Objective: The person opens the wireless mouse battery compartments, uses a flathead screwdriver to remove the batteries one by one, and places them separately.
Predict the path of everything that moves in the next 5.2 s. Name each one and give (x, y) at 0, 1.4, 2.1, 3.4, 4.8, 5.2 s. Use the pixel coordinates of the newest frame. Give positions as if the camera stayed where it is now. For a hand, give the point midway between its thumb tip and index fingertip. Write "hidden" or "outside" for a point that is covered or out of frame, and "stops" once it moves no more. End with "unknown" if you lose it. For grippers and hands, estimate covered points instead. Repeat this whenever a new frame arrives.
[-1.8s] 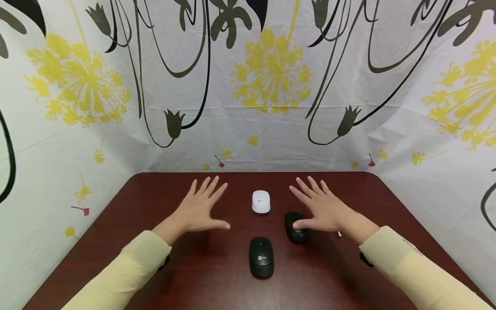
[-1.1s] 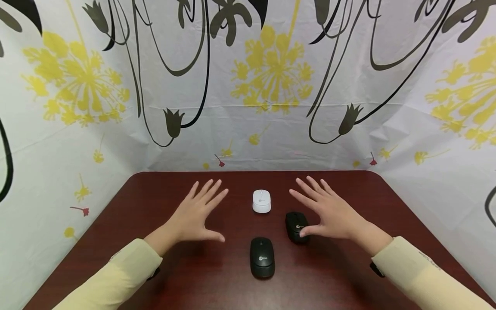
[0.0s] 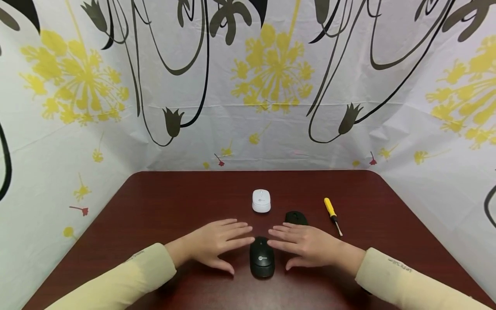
black wireless mouse: (262, 257) (262, 257) (261, 254) (258, 237) (257, 244) (256, 247)
left hand: (248, 257) (260, 259) (260, 254) (257, 229) (257, 236) (257, 240)
right hand: (283, 256) (273, 260) (273, 256) (272, 230) (271, 234) (270, 237)

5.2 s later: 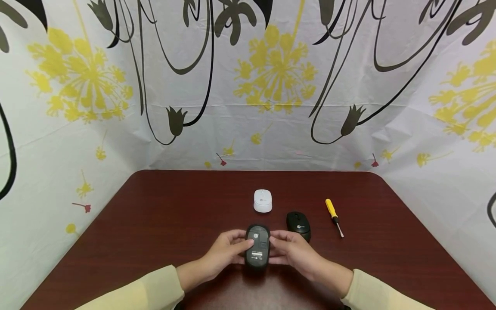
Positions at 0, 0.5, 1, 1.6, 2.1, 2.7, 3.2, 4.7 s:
black battery cover: (262, 234) (261, 234) (261, 235) (261, 236) (262, 234) (261, 228) (268, 215) (284, 260)
right hand: (271, 236) (269, 230) (261, 235) (261, 235) (261, 233) (261, 228) (271, 216) (291, 256)

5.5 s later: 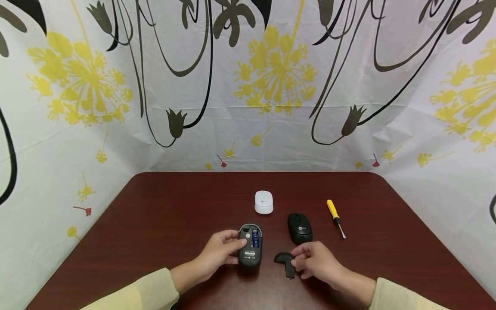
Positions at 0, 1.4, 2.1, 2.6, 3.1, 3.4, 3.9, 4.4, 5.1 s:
right hand: (296, 260) (299, 256) (321, 213) (337, 199) (341, 200) (340, 204) (337, 208) (335, 210) (336, 204)

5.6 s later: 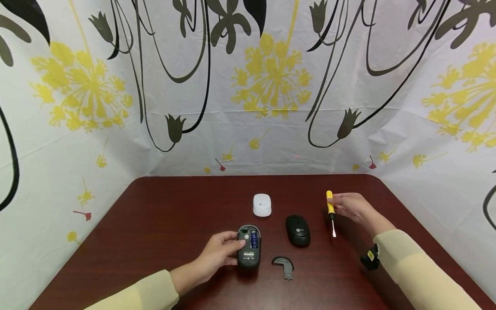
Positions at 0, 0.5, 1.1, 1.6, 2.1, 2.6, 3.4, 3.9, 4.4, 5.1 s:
black wireless mouse: (249, 247) (249, 247) (250, 248) (250, 249) (251, 250) (252, 250) (252, 250) (252, 252) (253, 254) (255, 259)
yellow-handled flathead screwdriver: (331, 211) (325, 209) (311, 208) (293, 208) (279, 206) (270, 209) (260, 221) (260, 223) (263, 216) (269, 214)
right hand: (333, 199) (329, 194) (317, 192) (301, 191) (287, 191) (278, 199) (266, 216) (261, 217) (264, 207) (275, 199)

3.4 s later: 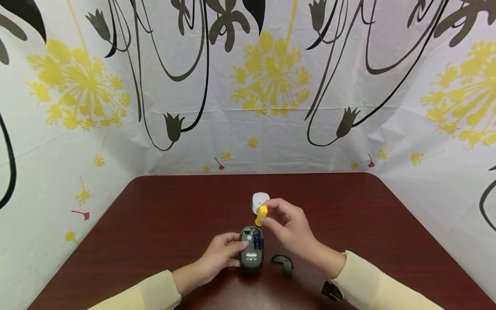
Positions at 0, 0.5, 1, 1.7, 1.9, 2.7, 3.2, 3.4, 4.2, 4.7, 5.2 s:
black wireless mouse: (251, 249) (252, 250) (253, 253) (254, 258) (254, 259) (254, 259) (255, 259) (256, 259) (257, 260) (258, 260) (256, 256)
yellow-handled flathead screwdriver: (260, 220) (259, 222) (262, 215) (268, 213) (268, 215) (267, 218) (268, 218) (267, 220) (268, 222) (267, 224) (266, 216)
left hand: (253, 241) (254, 242) (254, 246) (255, 249) stops
right hand: (266, 216) (261, 217) (264, 206) (274, 198) (274, 200) (273, 205) (274, 206) (273, 207) (273, 211) (271, 213) (273, 205)

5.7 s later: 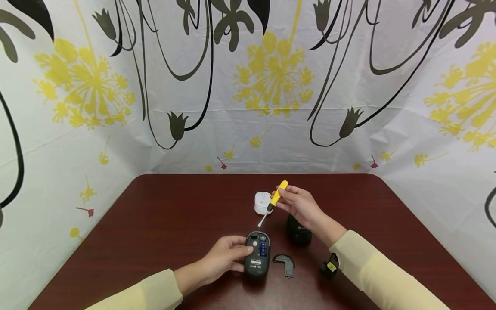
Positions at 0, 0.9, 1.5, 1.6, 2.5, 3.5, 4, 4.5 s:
yellow-handled flathead screwdriver: (273, 202) (312, 186) (326, 190) (327, 192) (327, 207) (324, 212) stops
right hand: (282, 188) (322, 173) (332, 176) (332, 179) (332, 195) (329, 204) stops

